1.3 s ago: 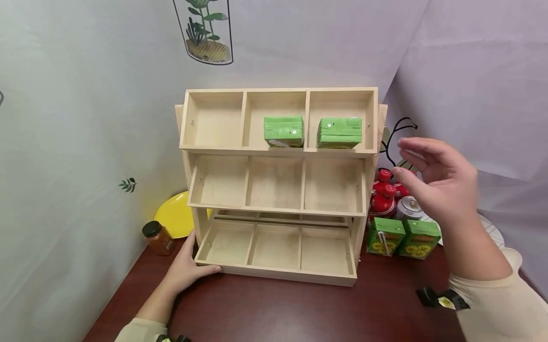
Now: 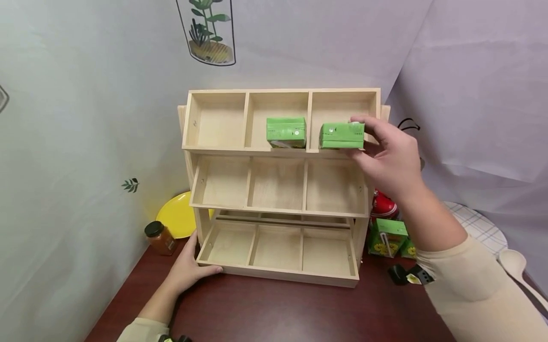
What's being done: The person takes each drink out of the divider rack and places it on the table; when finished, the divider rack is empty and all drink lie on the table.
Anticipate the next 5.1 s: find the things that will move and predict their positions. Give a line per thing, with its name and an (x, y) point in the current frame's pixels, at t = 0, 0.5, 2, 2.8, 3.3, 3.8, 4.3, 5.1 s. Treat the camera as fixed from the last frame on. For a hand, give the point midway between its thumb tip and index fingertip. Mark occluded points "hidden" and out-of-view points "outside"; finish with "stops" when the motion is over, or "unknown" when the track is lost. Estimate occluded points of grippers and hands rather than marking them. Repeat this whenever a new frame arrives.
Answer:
green juice box: (342, 136) (349, 137) (399, 182) (411, 213) (411, 231) (408, 244) (401, 255) (394, 261)
right hand: (347, 135) (355, 134) (418, 182) (430, 220) (429, 239) (422, 248) (412, 257) (403, 261)

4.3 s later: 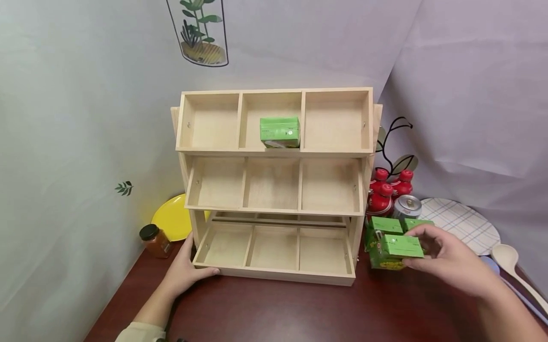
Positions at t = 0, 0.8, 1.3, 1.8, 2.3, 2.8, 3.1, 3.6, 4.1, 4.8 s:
green juice box: (396, 252) (390, 257) stops
right hand: (406, 253) (397, 258) (396, 254) (396, 254) (395, 253) (399, 249) (409, 234) (409, 227) (390, 219) (345, 180)

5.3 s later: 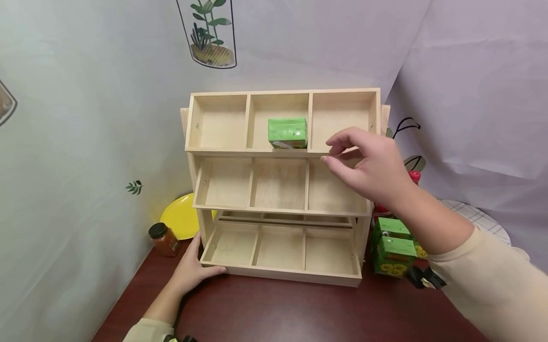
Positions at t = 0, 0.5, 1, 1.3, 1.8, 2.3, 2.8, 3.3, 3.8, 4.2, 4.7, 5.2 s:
green juice box: (288, 133) (288, 133) (287, 132) (287, 133) (289, 132) (289, 128) (317, 136) (361, 153) (392, 176) (413, 187) (427, 206) (441, 224)
right hand: (326, 154) (305, 139) (297, 132) (299, 133) (300, 130) (300, 126) (329, 138) (379, 156) (411, 177) (434, 190) (449, 210) (460, 227)

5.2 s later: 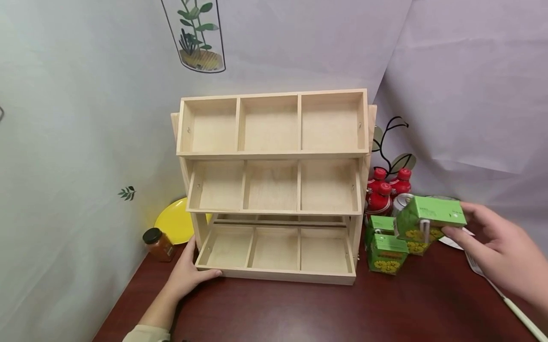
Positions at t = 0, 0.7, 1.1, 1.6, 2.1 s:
green juice box: (429, 219) (445, 245) (435, 258) (429, 264) (426, 260)
right hand: (446, 223) (461, 247) (452, 261) (444, 266) (443, 260)

